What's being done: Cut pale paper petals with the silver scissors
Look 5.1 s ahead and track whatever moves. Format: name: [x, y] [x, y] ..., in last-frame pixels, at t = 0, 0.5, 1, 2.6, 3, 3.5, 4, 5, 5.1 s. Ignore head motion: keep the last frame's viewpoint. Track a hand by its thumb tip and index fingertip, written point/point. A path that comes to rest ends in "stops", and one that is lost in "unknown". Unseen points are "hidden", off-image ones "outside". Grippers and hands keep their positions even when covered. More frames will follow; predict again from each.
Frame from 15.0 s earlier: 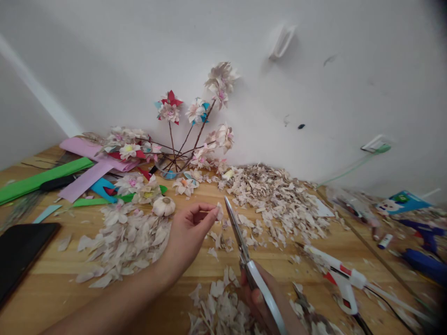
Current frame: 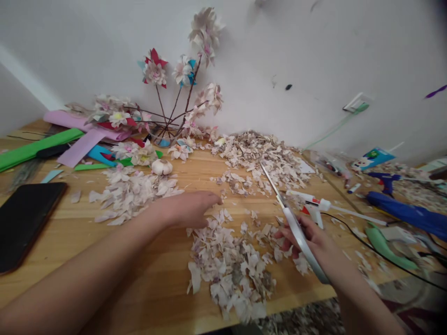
silver scissors: [288, 214] [284, 227] [266, 236] [243, 226] [223, 236] [237, 234] [319, 252] [309, 232] [314, 241]
pile of pale petal scraps: [230, 263] [230, 263] [231, 267] [220, 234] [212, 244] [215, 245] [234, 252] [252, 259] [257, 269]
left hand: [204, 222]/[225, 211] [202, 260]/[211, 261] [206, 241]/[214, 226] [208, 266]/[236, 250] [211, 246]/[217, 242] [211, 241]/[223, 233] [211, 227]/[214, 208] [250, 297]/[245, 236] [251, 324]/[250, 248]
right hand: [282, 230]/[284, 224] [271, 246]/[276, 243] [257, 257]/[264, 252] [228, 245]/[239, 235] [227, 261]/[232, 247] [232, 251]/[236, 244] [320, 278]/[333, 270] [300, 241]/[304, 237] [303, 258]/[306, 251]

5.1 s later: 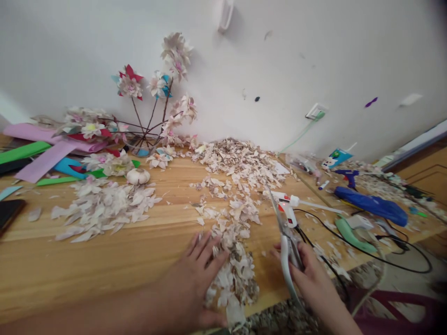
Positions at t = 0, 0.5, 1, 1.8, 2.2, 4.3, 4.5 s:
silver scissors: [286, 237] [290, 253] [273, 225] [275, 213] [263, 209] [278, 202] [276, 205]
pile of pale petal scraps: [235, 272] [270, 295] [264, 294] [296, 290] hidden hidden hidden
left hand: [227, 331]/[228, 251] outside/[268, 283] [252, 326]/[261, 285] outside/[300, 330] [254, 270]/[250, 238] outside/[301, 325] [253, 268]/[251, 273]
right hand: [278, 254]/[281, 248] [282, 266]/[286, 256] [268, 236]/[268, 230] [271, 223]/[273, 219] [258, 216]/[260, 212] [258, 219]/[267, 214] [258, 226]/[263, 220]

